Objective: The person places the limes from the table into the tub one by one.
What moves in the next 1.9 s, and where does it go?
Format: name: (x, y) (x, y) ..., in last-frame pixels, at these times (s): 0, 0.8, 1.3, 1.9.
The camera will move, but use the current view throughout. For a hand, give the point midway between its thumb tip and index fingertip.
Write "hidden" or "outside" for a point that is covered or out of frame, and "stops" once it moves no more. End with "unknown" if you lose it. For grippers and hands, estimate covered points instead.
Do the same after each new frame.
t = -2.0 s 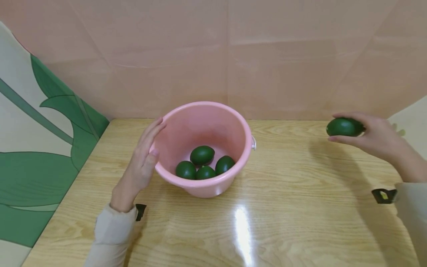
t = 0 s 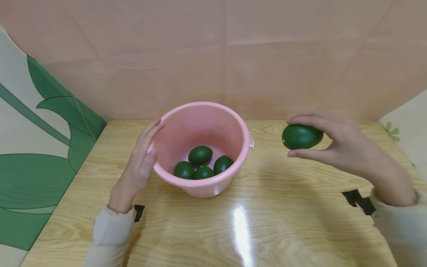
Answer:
dark green lime: hidden (279, 143) (262, 141) (239, 143)

